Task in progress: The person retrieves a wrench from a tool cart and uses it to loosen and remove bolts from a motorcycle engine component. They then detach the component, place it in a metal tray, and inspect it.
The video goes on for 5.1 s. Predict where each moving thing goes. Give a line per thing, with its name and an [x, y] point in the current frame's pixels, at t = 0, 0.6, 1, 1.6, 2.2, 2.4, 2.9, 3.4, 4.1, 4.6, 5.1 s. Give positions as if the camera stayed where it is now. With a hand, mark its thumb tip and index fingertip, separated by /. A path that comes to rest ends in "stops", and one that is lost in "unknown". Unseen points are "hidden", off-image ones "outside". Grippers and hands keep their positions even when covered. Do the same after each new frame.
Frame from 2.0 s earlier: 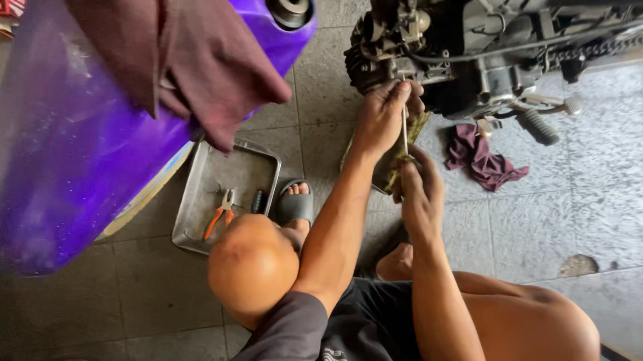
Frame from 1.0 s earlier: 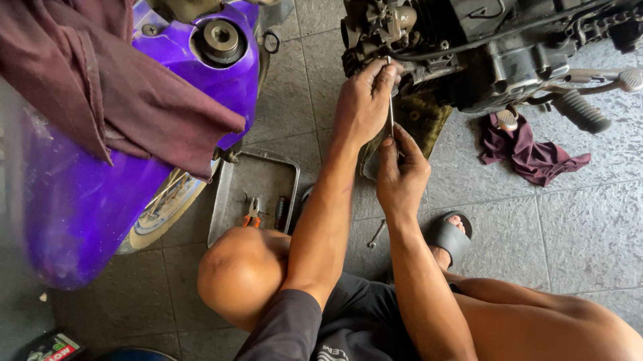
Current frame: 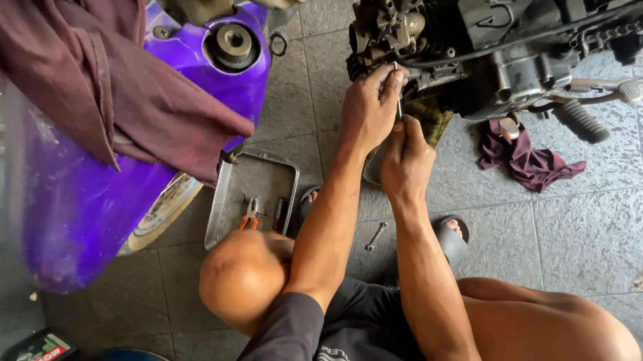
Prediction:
yellow-handled screwdriver: [399, 110] [391, 103] [391, 96] [401, 96] [422, 105] [426, 103] [424, 103] [424, 102] [405, 88] hidden hidden
long black rubber hose: [512, 43] [512, 43] [500, 45] [505, 32] [522, 32] [526, 32] [525, 31] [528, 32] [524, 42] stops
left hand: [400, 72]/[405, 72] [479, 91]/[456, 71] [477, 59]/[466, 70] [488, 44]/[480, 63] [508, 50]/[499, 62] [513, 48]/[501, 65] [506, 51]/[497, 64] [509, 48]/[501, 61] [352, 109]/[366, 114] [398, 112]/[399, 120] [379, 73]/[384, 78]
right hand: [400, 124]/[396, 118] [388, 135]/[387, 125] [383, 113]/[379, 101] [400, 120]/[397, 111] [412, 140]/[410, 132] [414, 136]/[411, 130] [412, 131]/[410, 127] [410, 128]/[408, 127] [400, 106]/[401, 108] [410, 88]/[414, 93] [447, 62]/[461, 63]

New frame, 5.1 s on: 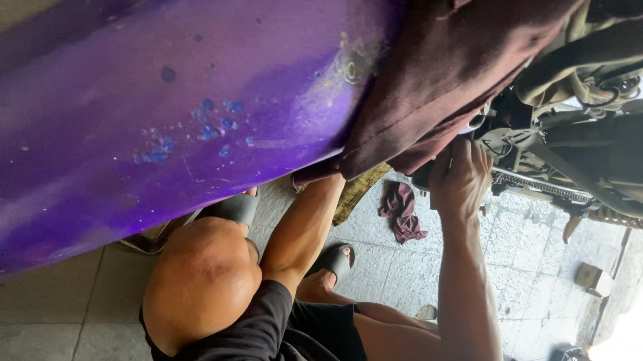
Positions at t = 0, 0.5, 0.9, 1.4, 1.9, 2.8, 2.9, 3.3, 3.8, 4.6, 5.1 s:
yellow-handled screwdriver: hidden hidden hidden hidden [377, 133] [371, 104] [373, 99] [374, 118] [368, 102] [375, 111] [368, 120]
left hand: [376, 107]/[373, 112] [376, 116]/[374, 118] [357, 119]/[354, 117] [359, 146]/[351, 133] [361, 144]/[357, 139] [355, 115]/[331, 112] [360, 103]/[334, 99] [364, 128]/[345, 127] [356, 108]/[325, 110] [369, 121]/[340, 126] [359, 131]/[339, 135]
right hand: [444, 141]/[450, 146] [446, 140]/[443, 146] [449, 142]/[445, 141] [438, 138]/[440, 139] [427, 130]/[430, 128] [422, 123]/[424, 122] [423, 122]/[425, 119] stops

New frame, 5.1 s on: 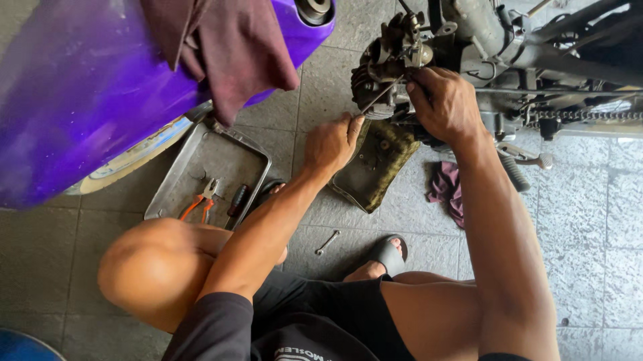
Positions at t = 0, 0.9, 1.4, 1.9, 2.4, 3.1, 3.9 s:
yellow-handled screwdriver: [370, 104] [362, 87] [364, 115] [366, 137] [425, 124] [387, 121] [331, 144]
left hand: [362, 116]/[349, 127] [363, 96]/[338, 103] [388, 82]/[355, 82] [367, 153]/[363, 164] [365, 124]/[363, 109] [342, 92]/[342, 79] [334, 114]/[339, 98]
right hand: [412, 85]/[413, 80] [413, 89]/[419, 89] [420, 92]/[428, 94] [437, 102]/[440, 105] [381, 133]/[372, 131] [357, 133]/[351, 134] [342, 156]/[336, 158]

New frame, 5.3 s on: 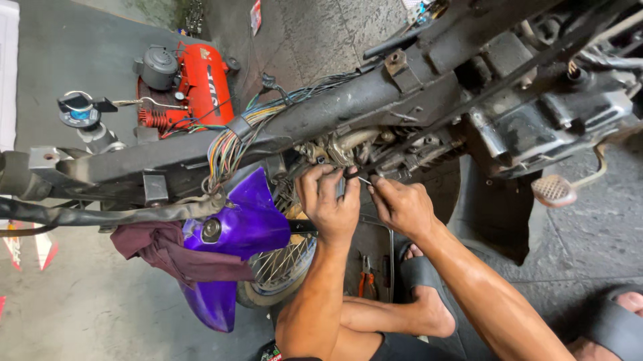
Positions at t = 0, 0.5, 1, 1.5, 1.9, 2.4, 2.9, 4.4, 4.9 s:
yellow-handled screwdriver: [367, 183] [370, 178] [450, 213] [512, 292] stops
long black rubber hose: [482, 95] [482, 95] [482, 95] [482, 95] [524, 39] [536, 16] [532, 17] [520, 55] [559, 47]
left hand: [350, 169]/[341, 172] [339, 170]/[333, 165] [342, 120]/[351, 111] [384, 74]/[404, 93] [384, 57]/[411, 63] [381, 59]/[391, 54] [383, 66]/[406, 50] [387, 60]/[408, 70] [388, 60]/[409, 73]
right hand: [371, 190]/[373, 181] [376, 190]/[382, 187] [443, 221]/[451, 221] [472, 172]/[496, 163] [396, 101]/[424, 88] [410, 104]/[437, 94] [420, 102]/[447, 96] [407, 113]/[432, 104] [424, 104]/[457, 106]

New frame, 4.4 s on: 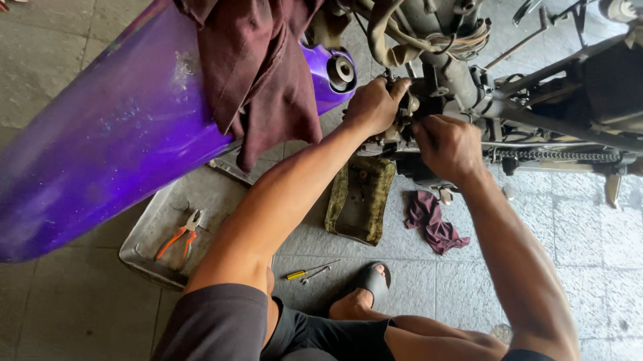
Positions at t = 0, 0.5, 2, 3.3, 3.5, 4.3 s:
long black rubber hose: [507, 144] [505, 151] [507, 148] outside outside outside
left hand: [408, 79]/[386, 92] [406, 80]/[384, 94] [385, 82]/[365, 93] [369, 70]/[347, 78] [368, 91]/[338, 89] [601, 214]/[605, 200]
right hand: [416, 123]/[422, 129] [418, 125]/[423, 139] [387, 120]/[393, 123] outside outside outside

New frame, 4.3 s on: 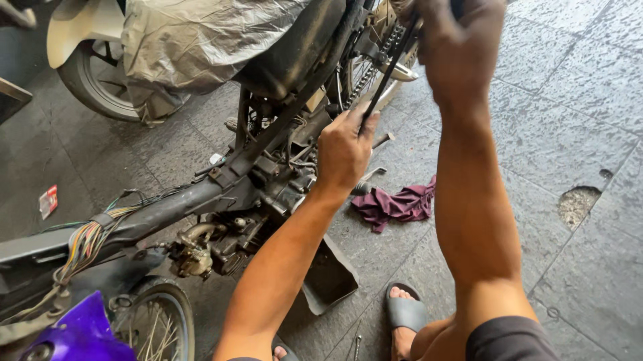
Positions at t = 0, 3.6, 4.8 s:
long black rubber hose: [387, 75] outside hidden
left hand: [379, 115]/[372, 101] outside [244, 265]/[233, 247]
right hand: outside/[422, 2] [312, 11]/[316, 6] unknown

